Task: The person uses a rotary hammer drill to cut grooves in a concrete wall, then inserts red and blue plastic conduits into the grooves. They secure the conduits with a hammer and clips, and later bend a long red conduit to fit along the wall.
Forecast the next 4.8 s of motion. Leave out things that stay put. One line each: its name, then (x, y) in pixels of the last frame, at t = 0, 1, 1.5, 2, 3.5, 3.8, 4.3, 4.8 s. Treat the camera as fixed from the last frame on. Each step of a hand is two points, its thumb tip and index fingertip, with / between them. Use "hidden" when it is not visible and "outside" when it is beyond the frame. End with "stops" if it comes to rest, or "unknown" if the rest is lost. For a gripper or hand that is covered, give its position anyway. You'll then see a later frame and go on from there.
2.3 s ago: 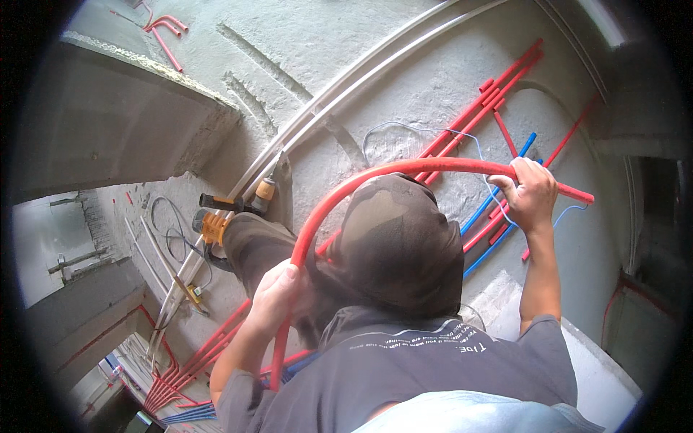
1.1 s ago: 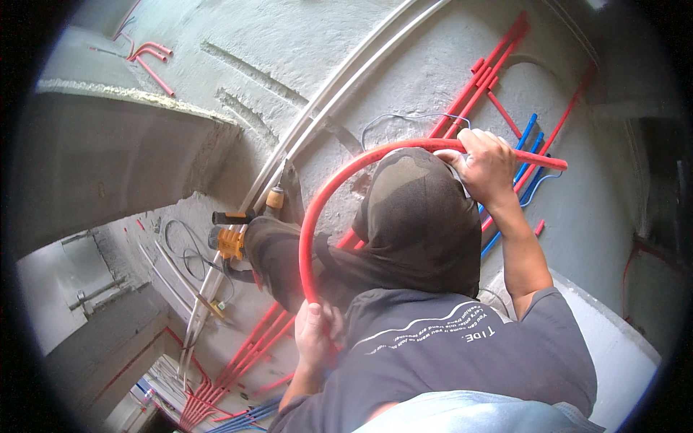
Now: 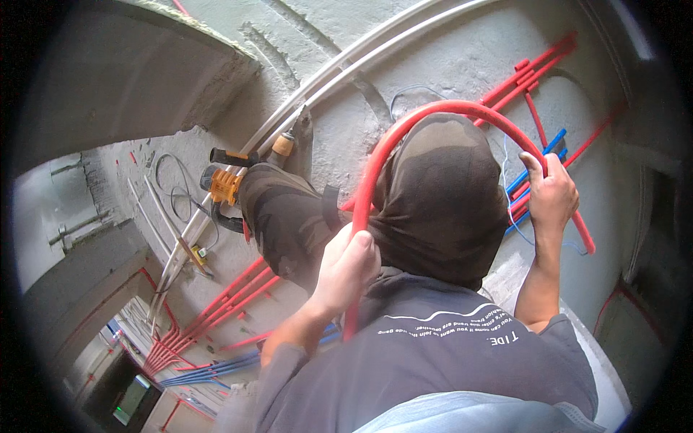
long red plastic conduit: (374, 165) (339, 116) (301, 172) (311, 183) (375, 165) (378, 162) (379, 156) (345, 140)
thin light blue wire: (505, 162) (505, 162) (543, 142) (541, 131) (477, 117) stops
left hand: (363, 231)/(369, 252) (272, 163)/(269, 185) (263, 219)/(259, 241) (262, 222)/(260, 252) (343, 205)/(347, 244) (351, 197)/(352, 235) (357, 182)/(358, 222) (304, 177)/(307, 168)
right hand: (523, 157)/(542, 173) (498, 88)/(498, 81) (593, 60)/(595, 62) (527, 101)/(529, 75) (528, 212)/(535, 221) (523, 224)/(529, 236) (513, 256)/(520, 259) (511, 154)/(526, 149)

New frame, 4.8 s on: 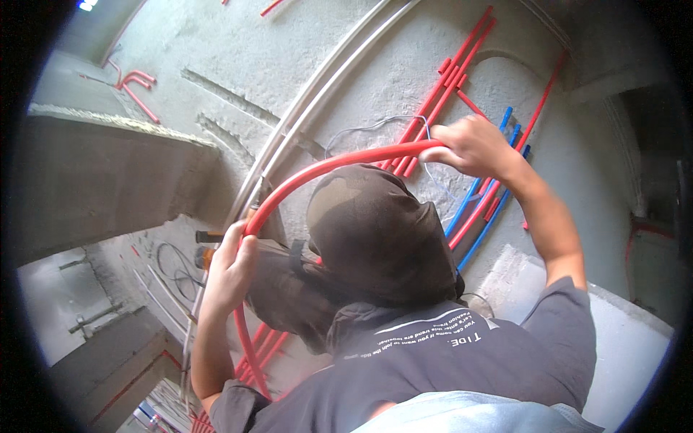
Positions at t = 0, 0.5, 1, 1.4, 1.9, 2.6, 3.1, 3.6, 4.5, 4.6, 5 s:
long red plastic conduit: (273, 200) (267, 203) (276, 200) (277, 199) (288, 196) (330, 181) (349, 174) (339, 170) (372, 154) stops
thin light blue wire: (429, 162) (439, 181) (439, 156) (446, 148) (435, 140) (417, 128) stops
left hand: (253, 237)/(257, 230) (249, 226)/(242, 242) (252, 225)/(247, 243) (254, 226)/(248, 242) (266, 218)/(256, 243) (286, 213)/(277, 245) (296, 219)/(292, 247) (312, 186)/(309, 213) (352, 163)/(348, 184) (350, 164)/(346, 186) (356, 170)/(355, 191)
right hand: (426, 158)/(446, 146) (442, 77)/(446, 69) (479, 57)/(473, 50) (485, 57)/(483, 50) (413, 135)/(415, 125) (445, 117)/(440, 122) (463, 116)/(458, 123) (472, 124)/(481, 142) (507, 154)/(508, 167) (506, 166)/(506, 177) (509, 190)/(506, 200)

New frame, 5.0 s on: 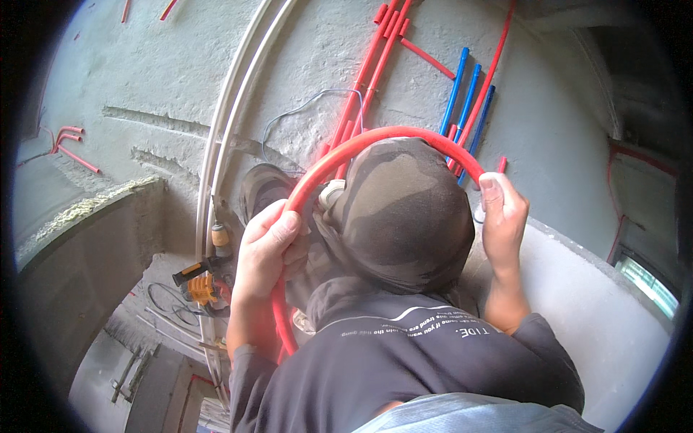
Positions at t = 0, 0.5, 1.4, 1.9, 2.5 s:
long red plastic conduit: (310, 180) (319, 177) (313, 179) (324, 164) (215, 177)
left hand: (293, 211)/(301, 229) (305, 190)/(313, 215) (308, 194)/(317, 162) (329, 159)/(338, 143) (209, 259)/(212, 264)
right hand: (484, 177)/(480, 183) (495, 194)/(487, 203) (464, 177)/(436, 174) (475, 200)/(451, 184) (430, 105)/(410, 98)

